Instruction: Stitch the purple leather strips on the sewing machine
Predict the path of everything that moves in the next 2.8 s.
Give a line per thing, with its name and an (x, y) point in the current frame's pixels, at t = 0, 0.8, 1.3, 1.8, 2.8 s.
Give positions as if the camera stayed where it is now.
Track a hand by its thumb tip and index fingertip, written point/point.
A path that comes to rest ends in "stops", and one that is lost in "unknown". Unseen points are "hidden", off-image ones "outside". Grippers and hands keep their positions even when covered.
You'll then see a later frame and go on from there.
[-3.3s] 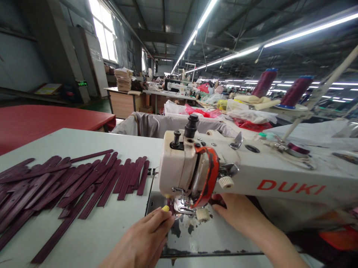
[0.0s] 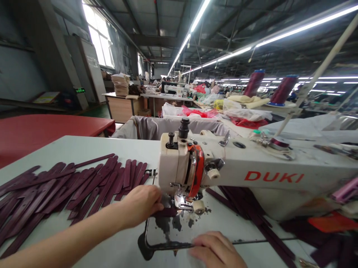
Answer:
purple leather strip: (171, 219) (171, 231) (172, 229) (172, 215) (153, 177)
purple leather strip: hidden hidden (221, 200) (219, 195) (178, 234)

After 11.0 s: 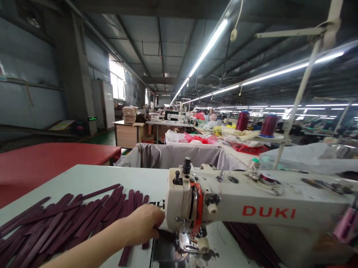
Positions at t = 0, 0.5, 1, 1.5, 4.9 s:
purple leather strip: (162, 234) outside outside outside (152, 210)
left hand: (153, 239)/(158, 232) outside/(172, 254) outside/(188, 267) outside/(203, 246) (162, 263)/(168, 256)

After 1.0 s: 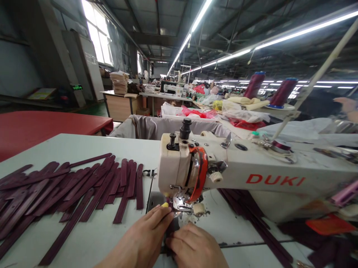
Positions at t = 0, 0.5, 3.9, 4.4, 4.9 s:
purple leather strip: (169, 227) (171, 228) (145, 176) stops
purple leather strip: hidden hidden (167, 227) (172, 231) (171, 234)
left hand: (157, 238)/(181, 222) (189, 231)/(195, 206) (156, 218)/(161, 213) (162, 236)/(180, 224) (162, 233)/(179, 219)
right hand: (176, 239)/(166, 246) (174, 251)/(172, 248) unknown

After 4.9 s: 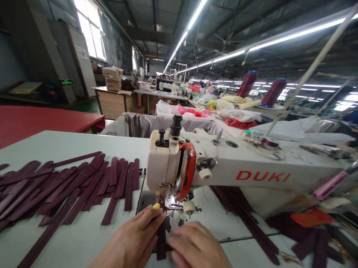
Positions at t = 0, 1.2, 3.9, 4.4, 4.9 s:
purple leather strip: (162, 232) (137, 169) (136, 174) stops
purple leather strip: hidden (163, 255) (162, 230) (161, 229) (161, 227)
left hand: (152, 232)/(170, 217) (152, 188)/(159, 193) (151, 227)/(158, 212) (144, 245)/(166, 227) (150, 234)/(174, 221)
right hand: (179, 243)/(170, 240) (177, 256)/(163, 256) (158, 262)/(153, 265) (168, 260)/(158, 263) (166, 244)/(159, 251)

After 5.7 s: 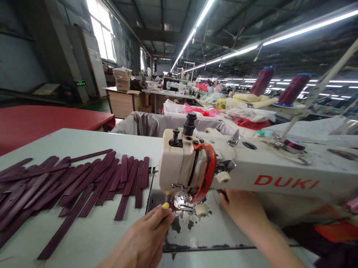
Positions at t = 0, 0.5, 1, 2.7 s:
purple leather strip: (169, 212) (156, 206) (150, 178) hidden
purple leather strip: (223, 194) (236, 208) (174, 231) hidden
left hand: (158, 235)/(183, 214) (150, 208)/(165, 204) (145, 216)/(166, 202) unknown
right hand: (226, 192)/(225, 194) (239, 212)/(229, 204) (175, 251)/(169, 249) unknown

